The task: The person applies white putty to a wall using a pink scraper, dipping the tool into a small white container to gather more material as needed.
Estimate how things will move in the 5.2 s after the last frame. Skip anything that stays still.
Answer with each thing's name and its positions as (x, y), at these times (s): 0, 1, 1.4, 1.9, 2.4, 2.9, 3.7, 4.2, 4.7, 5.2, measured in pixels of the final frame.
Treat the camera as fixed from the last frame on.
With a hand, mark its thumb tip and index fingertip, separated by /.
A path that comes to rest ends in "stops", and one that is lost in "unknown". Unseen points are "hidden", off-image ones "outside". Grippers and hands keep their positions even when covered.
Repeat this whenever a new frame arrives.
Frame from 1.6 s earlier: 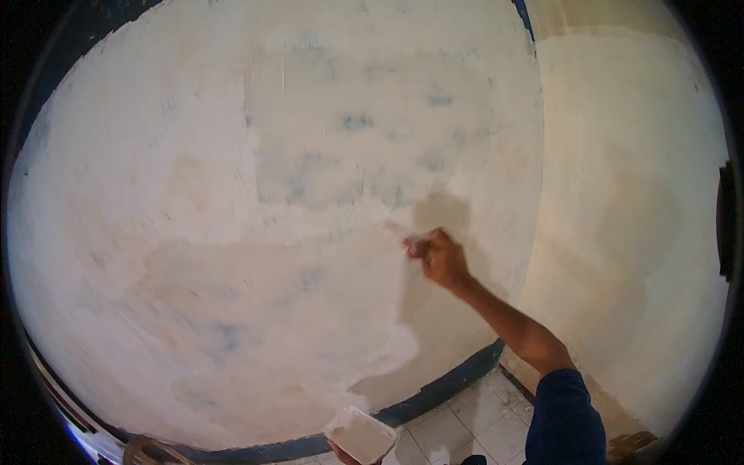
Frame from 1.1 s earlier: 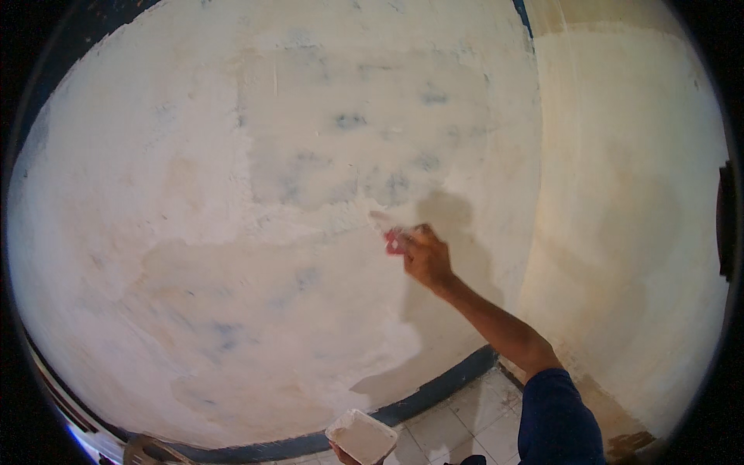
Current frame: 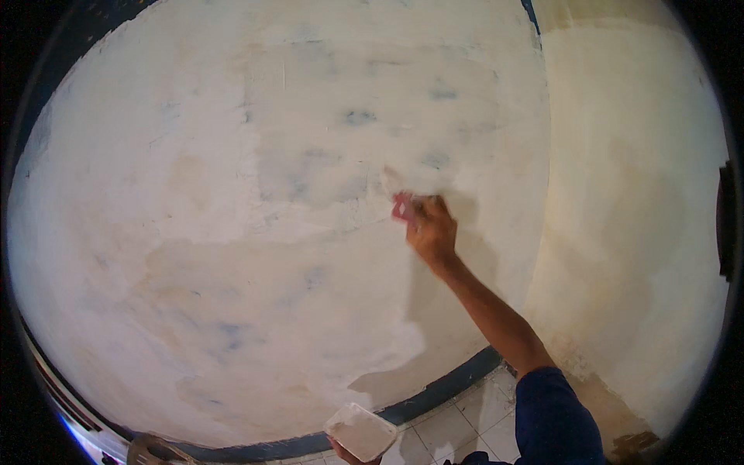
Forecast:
pink putty scraper: (399, 198) (378, 237) (415, 248) (368, 229) (411, 174) (367, 190) (320, 251) (354, 245) (372, 225) (390, 219)
small white putty container: (362, 432) (366, 427) (369, 426) (370, 429) (360, 431) (359, 427) (347, 430) stops
left hand: (330, 437)/(346, 415) (334, 430)/(352, 411) (336, 428)/(354, 410) (336, 434)/(354, 410) (328, 433)/(346, 413) (327, 429)/(344, 409) (312, 435)/(331, 414) (305, 431)/(325, 411) (311, 431)/(330, 412) (313, 434)/(329, 415)
right hand: (407, 221)/(403, 206) (390, 253)/(374, 243) (435, 253)/(425, 238) (389, 244)/(379, 224) (425, 193)/(420, 178) (380, 215)/(373, 193) (344, 258)/(329, 244) (371, 256)/(353, 244) (387, 237)/(375, 225) (401, 241)/(396, 222)

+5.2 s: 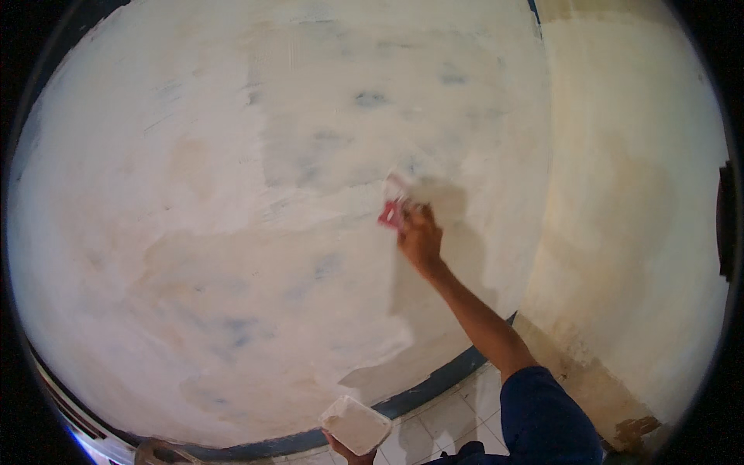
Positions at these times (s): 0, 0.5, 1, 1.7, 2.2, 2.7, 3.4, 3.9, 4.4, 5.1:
pink putty scraper: (395, 205) (467, 172) (437, 151) (398, 66) (351, 150) (372, 105) (325, 180) (421, 93) (386, 150) (352, 168)
right hand: (407, 227)/(402, 207) (464, 182)/(464, 168) (434, 178)/(430, 161) (414, 89)/(405, 75) (375, 165)/(360, 144) (388, 126)/(380, 111) (353, 189)/(338, 172) (434, 114)/(423, 101) (409, 171)/(393, 156) (378, 185)/(362, 167)

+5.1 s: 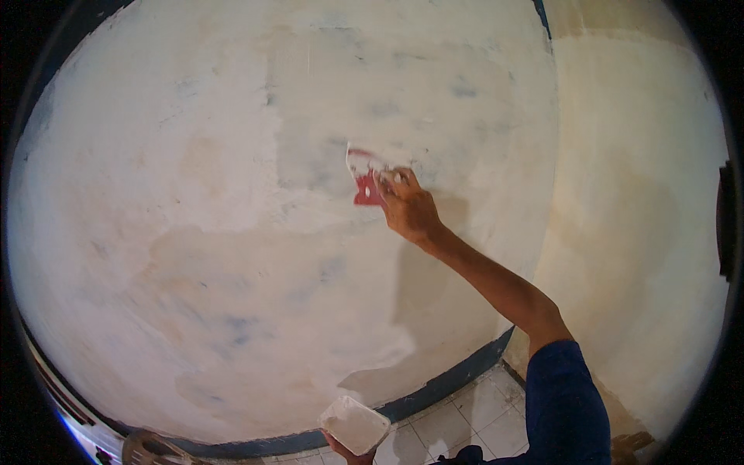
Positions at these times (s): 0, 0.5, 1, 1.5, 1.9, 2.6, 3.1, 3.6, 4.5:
pink putty scraper: (369, 177) (410, 148) (387, 140) (445, 111) (405, 204) (452, 116) (419, 237) (391, 225) (404, 221)
right hand: (393, 195)/(379, 176) (425, 163)/(422, 152) (398, 165)/(390, 144) (449, 135)/(444, 120) (423, 216)/(410, 203) (452, 143)/(448, 122) (434, 244)/(425, 233) (410, 243)/(402, 223) (418, 240)/(410, 225)

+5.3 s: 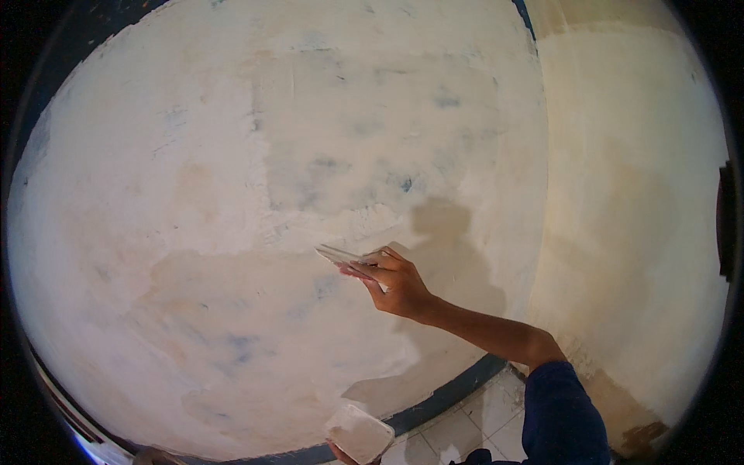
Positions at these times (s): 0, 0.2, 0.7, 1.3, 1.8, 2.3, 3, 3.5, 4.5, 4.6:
pink putty scraper: (346, 264) (354, 286) (356, 303) (339, 336) (340, 350) (364, 375) (361, 379) stops
small white putty container: (359, 434) (359, 434) (355, 358) (351, 359) (351, 365) (370, 387) (363, 391) (361, 392) (372, 391) (373, 392)
left hand: (335, 434)/(346, 422) (324, 437)/(337, 416) (311, 374)/(334, 354) (318, 378)/(335, 355) (316, 379)/(333, 357) (336, 392)/(350, 376) (334, 398)/(347, 379) (327, 403)/(344, 382) (343, 402)/(357, 383) (346, 401)/(360, 385)
right hand: (366, 279)/(356, 265) (369, 294)/(363, 286) (372, 299)/(367, 292) (352, 342)/(348, 333) (349, 353)/(343, 341) (362, 372)/(363, 366) (371, 374)/(372, 366) (365, 378)/(366, 368) (368, 388)/(370, 381) (370, 386)/(372, 378)

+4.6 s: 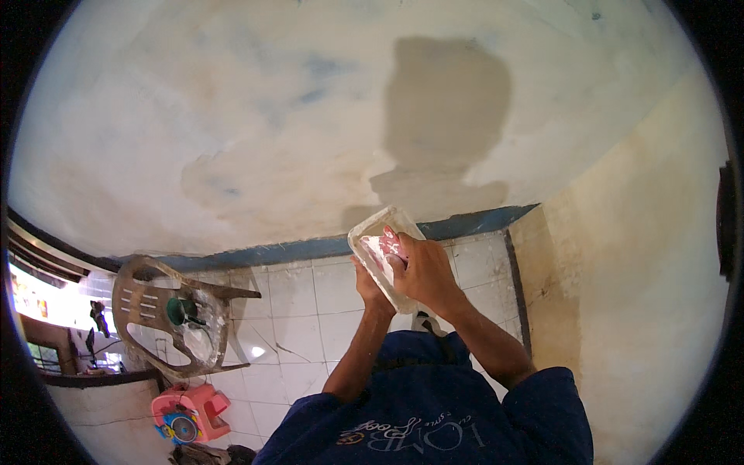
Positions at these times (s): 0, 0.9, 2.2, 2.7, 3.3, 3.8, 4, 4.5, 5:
pink putty scraper: (382, 251) (421, 245) (419, 240) (408, 244) (418, 246) (410, 252) (412, 250) (419, 244) (422, 244)
small white putty container: (387, 256) (421, 253) (411, 252) (407, 252) (409, 248) (411, 249) (412, 251) (412, 259) (410, 264)
left hand: (349, 257)/(375, 237) (380, 256)/(399, 231) (374, 258)/(392, 230) (371, 262)/(390, 233) (379, 257)/(395, 230) (372, 266)/(393, 233) (375, 263)/(393, 230) (375, 267)/(393, 235) (372, 271)/(389, 239)
right hand: (391, 260)/(398, 248) (434, 250)/(437, 234) (431, 248)/(430, 230) (419, 250)/(420, 236) (426, 252)/(424, 239) (423, 257)/(417, 240) (424, 254)/(418, 235) (428, 256)/(428, 233) (430, 255)/(429, 233)

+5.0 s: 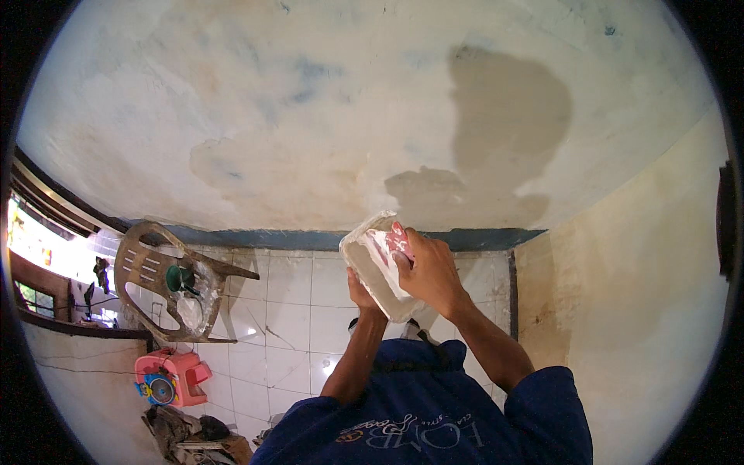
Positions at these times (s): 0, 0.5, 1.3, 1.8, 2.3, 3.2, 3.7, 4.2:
pink putty scraper: (389, 249) (397, 252) (392, 260) (379, 262) (393, 252) (385, 257) (377, 257) (375, 255)

